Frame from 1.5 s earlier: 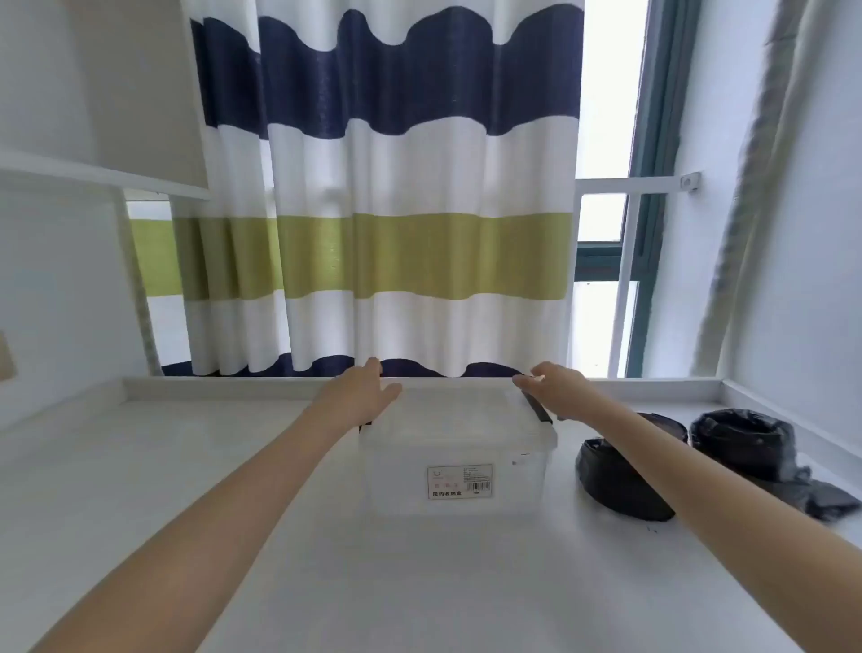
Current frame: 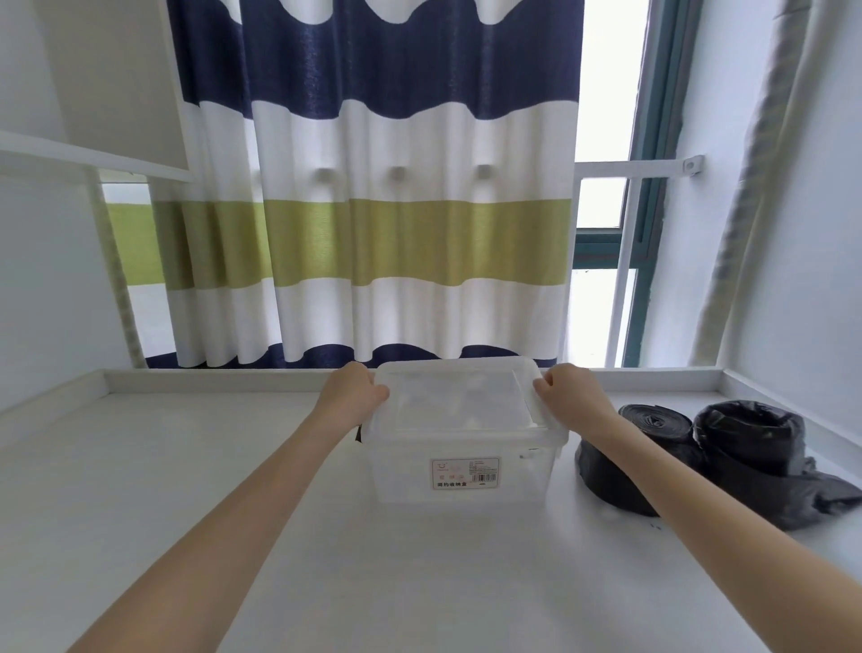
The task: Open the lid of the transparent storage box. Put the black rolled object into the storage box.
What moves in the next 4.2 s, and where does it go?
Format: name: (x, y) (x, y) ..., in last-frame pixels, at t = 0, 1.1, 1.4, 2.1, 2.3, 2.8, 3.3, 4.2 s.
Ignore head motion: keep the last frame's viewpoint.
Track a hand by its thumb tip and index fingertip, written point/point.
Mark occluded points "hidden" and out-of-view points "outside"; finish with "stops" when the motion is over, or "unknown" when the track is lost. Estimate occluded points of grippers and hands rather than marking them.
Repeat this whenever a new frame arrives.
transparent plastic lid: (462, 397) (281, 381) (264, 454) (247, 463) stops
black garbage bag roll: (641, 458) (641, 458) (641, 458) (641, 458) (641, 458) (651, 468) (650, 437) (434, 341)
left hand: (376, 391)/(360, 391) (254, 364)/(273, 339) (263, 460)/(306, 437) (450, 376)/(477, 344) (596, 433)/(590, 385) (668, 486)/(625, 434) (682, 428)/(623, 403) (451, 313)/(420, 313)
right hand: (544, 380)/(558, 395) (462, 373)/(446, 377) (478, 376)/(461, 382) (580, 386)/(577, 356) (614, 414)/(622, 371) (610, 427)/(613, 394) (629, 372)/(625, 349) (437, 335)/(431, 331)

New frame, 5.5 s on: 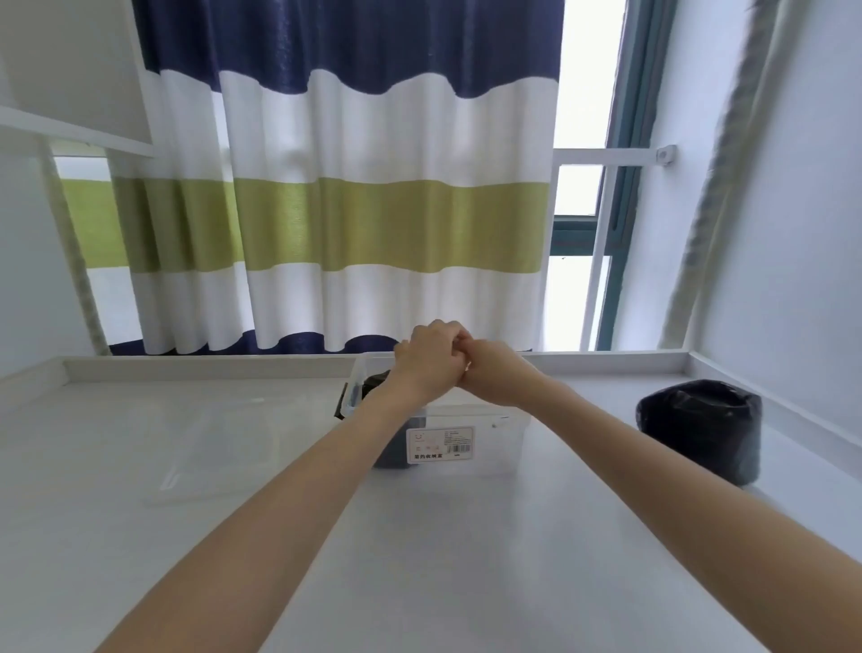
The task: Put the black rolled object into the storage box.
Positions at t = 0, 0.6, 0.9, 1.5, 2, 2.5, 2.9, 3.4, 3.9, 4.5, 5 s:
black garbage bag roll with loose end: (703, 429) (691, 439) (688, 443) (694, 434) (691, 433) (653, 389) (532, 314) (441, 336) (458, 415) stops
left hand: (455, 348)/(470, 342) (600, 420)/(638, 390) (629, 422)/(658, 388) (679, 445)/(648, 391) (747, 466)/(696, 416) (695, 388)/(667, 376) (559, 299)/(541, 311) (435, 302)/(420, 334) (422, 366)/(423, 374) (348, 362)/(351, 365) (219, 431)/(213, 420)
right hand: (450, 368)/(449, 364) (655, 446)/(677, 454) (683, 507)/(692, 496) (799, 441)/(771, 434) (764, 429)/(739, 457) (724, 405)/(705, 405) (570, 309)/(548, 323) (417, 330)/(444, 314) (433, 403)/(444, 418) (410, 355)/(423, 344) (245, 436)/(243, 425)

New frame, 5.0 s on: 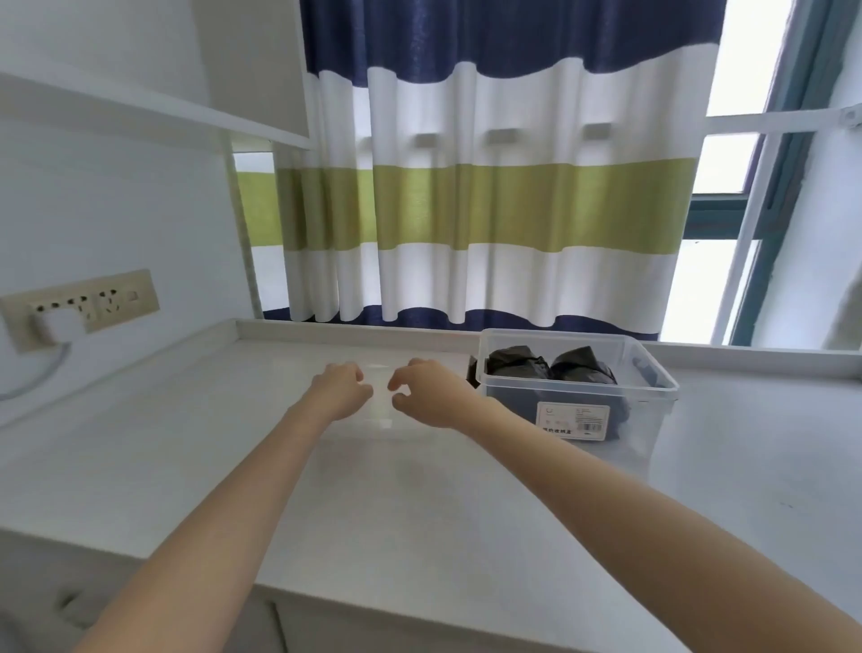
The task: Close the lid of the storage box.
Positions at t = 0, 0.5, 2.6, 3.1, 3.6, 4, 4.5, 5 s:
transparent plastic lid: (366, 400) (352, 401) (562, 357) (563, 358) (563, 359) (564, 359) (565, 353) (570, 363)
black garbage bag roll: (516, 381) (516, 381) (516, 381) (516, 381) (516, 381) (516, 381) (523, 405) (521, 397)
left hand: (367, 386)/(359, 377) (342, 401)/(349, 406) (479, 348)/(492, 352) (489, 346)/(470, 333) (498, 358)/(500, 363) (505, 350)/(490, 363) (538, 352)/(536, 369) (665, 434)/(671, 403)
right hand: (394, 392)/(389, 383) (381, 424)/(378, 419) (648, 354)/(643, 359) (632, 354)/(638, 355) (643, 366)/(625, 362) (637, 364)/(627, 351) (630, 362)/(625, 369) (682, 410)/(662, 396)

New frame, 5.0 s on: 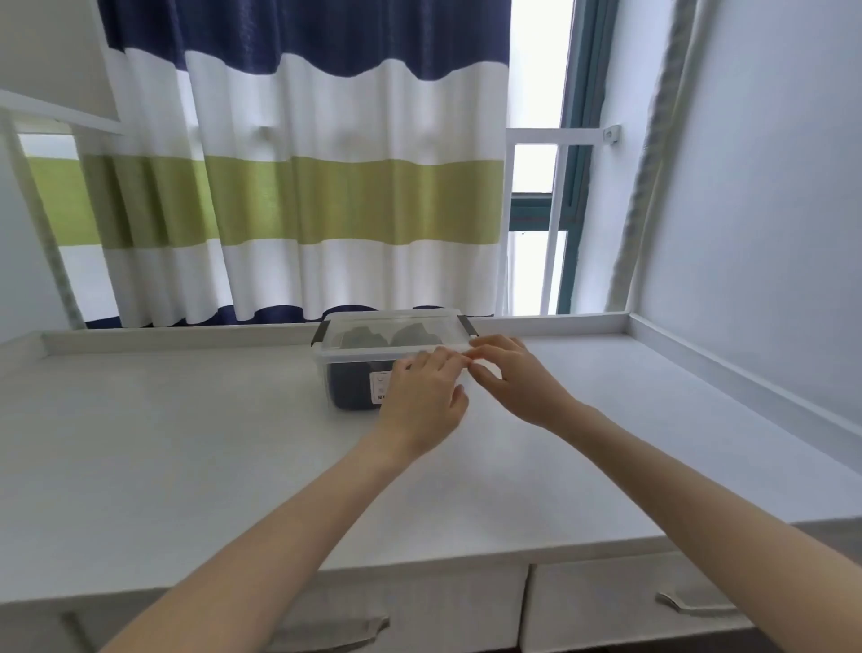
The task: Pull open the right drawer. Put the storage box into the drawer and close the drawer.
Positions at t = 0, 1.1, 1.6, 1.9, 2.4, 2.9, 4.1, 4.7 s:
transparent plastic lid: (396, 331) (396, 331) (396, 331) (396, 331) (396, 331) (396, 331) (396, 333) (469, 344)
transparent storage box: (393, 369) (393, 369) (393, 369) (393, 369) (393, 369) (393, 369) (397, 372) (473, 391)
black garbage bag roll: (358, 369) (358, 369) (358, 369) (358, 369) (358, 369) (358, 369) (359, 370) (426, 395)
black garbage bag roll with loose end: (419, 350) (419, 350) (419, 350) (419, 350) (419, 350) (419, 350) (419, 364) (488, 379)
white drawer with metal handle: (687, 596) (737, 626) outside outside outside outside stops
left hand: (459, 383)/(466, 358) (684, 641)/(696, 593) (666, 619)/(676, 557) outside/(743, 652) outside (599, 466)/(608, 490) (333, 328)/(321, 309) (385, 335)/(392, 330)
right hand: (470, 362)/(461, 354) (701, 600)/(686, 521) (715, 616)/(708, 544) (739, 642)/outside outside (599, 456)/(584, 474) (461, 325)/(454, 328) (549, 322)/(531, 317)

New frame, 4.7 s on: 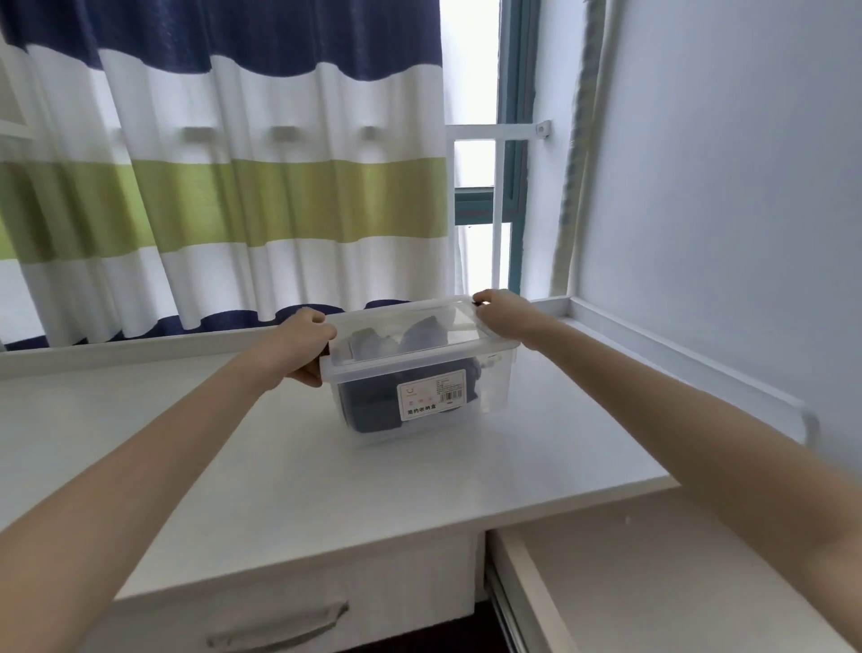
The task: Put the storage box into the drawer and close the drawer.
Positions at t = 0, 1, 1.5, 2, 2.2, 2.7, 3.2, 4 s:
transparent plastic lid: (414, 334) (733, 483) (766, 571) (746, 606) (757, 624) (790, 650) (764, 604) hidden
transparent storage box: (422, 378) (739, 560) (769, 644) outside outside outside (757, 632) hidden
black garbage bag roll: (373, 385) (701, 579) (713, 624) (692, 627) (707, 645) hidden hidden hidden
black garbage bag roll with loose end: (435, 366) (763, 523) (785, 595) (770, 617) (784, 634) outside hidden hidden
white drawer with metal handle: (667, 592) (667, 592) (667, 592) (667, 592) (667, 592) outside outside (638, 551)
left hand: (331, 331)/(338, 325) (622, 482)/(609, 448) (662, 577)/(656, 561) (654, 616)/(637, 586) (662, 602)/(632, 582) outside/(838, 617) outside/(714, 520) (575, 513)/(560, 464)
right hand: (488, 307)/(473, 304) (813, 415)/(774, 383) (826, 505)/(788, 474) (798, 547)/(770, 511) (811, 586)/(773, 518) outside/(794, 633) outside/(718, 521) (627, 505)/(623, 454)

